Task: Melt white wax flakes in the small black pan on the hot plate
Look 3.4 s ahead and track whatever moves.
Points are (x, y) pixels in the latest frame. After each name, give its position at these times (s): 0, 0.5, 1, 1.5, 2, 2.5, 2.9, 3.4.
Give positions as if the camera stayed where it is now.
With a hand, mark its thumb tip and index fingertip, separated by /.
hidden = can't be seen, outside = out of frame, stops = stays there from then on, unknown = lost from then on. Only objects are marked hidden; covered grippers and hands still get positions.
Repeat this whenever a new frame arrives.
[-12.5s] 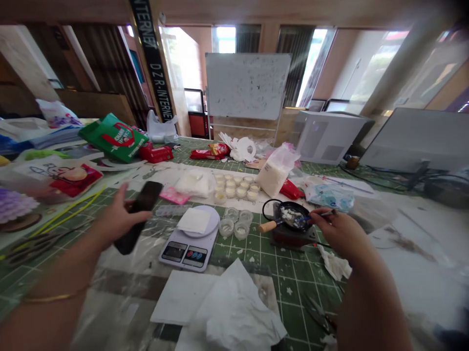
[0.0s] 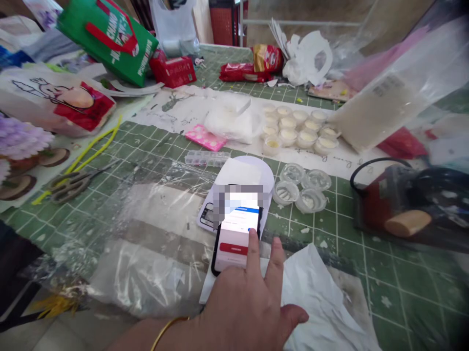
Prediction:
left hand: (301, 316)/(276, 244) outside/(302, 286) outside outside outside outside outside outside

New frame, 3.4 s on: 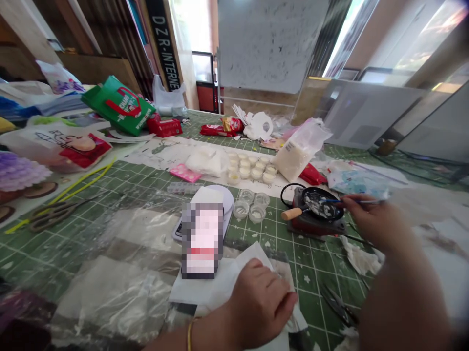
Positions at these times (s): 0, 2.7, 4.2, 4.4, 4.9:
black smartphone: (203, 241) hidden (154, 189) stops
thin blue stirring tool: (349, 203) (347, 208) (349, 200) (363, 207) (362, 202)
right hand: (347, 203)/(342, 205) (344, 205)/(341, 210) (351, 198)/(342, 200) (355, 203)/(346, 210) (362, 201)/(356, 200)

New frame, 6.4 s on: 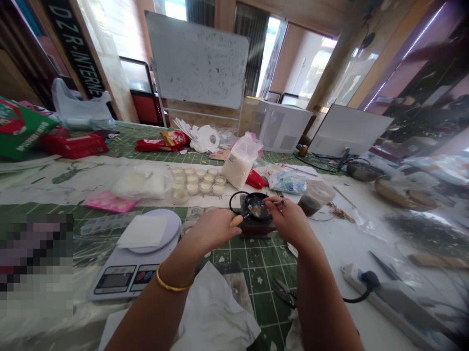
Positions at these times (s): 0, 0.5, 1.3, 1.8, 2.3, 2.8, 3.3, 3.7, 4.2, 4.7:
right hand: (268, 202)/(263, 202) (267, 203)/(262, 203) (276, 204)/(272, 207) (275, 206)/(270, 209) (271, 206)/(265, 207) (270, 205)/(264, 206) (269, 206)/(263, 206) stops

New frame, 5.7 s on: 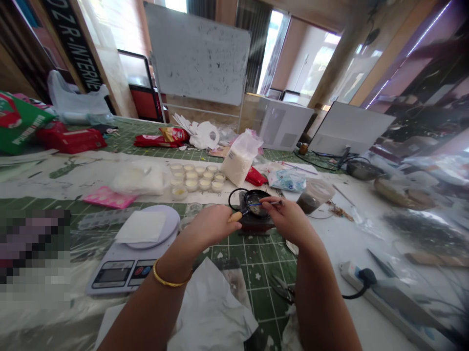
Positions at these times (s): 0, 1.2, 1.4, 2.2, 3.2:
thin blue stirring tool: (265, 203) (266, 198) (266, 201) (272, 206) (280, 201)
right hand: (266, 202)/(260, 201) (266, 201)/(260, 199) (266, 202)/(260, 201) (274, 203)/(268, 204) (279, 199)/(273, 200)

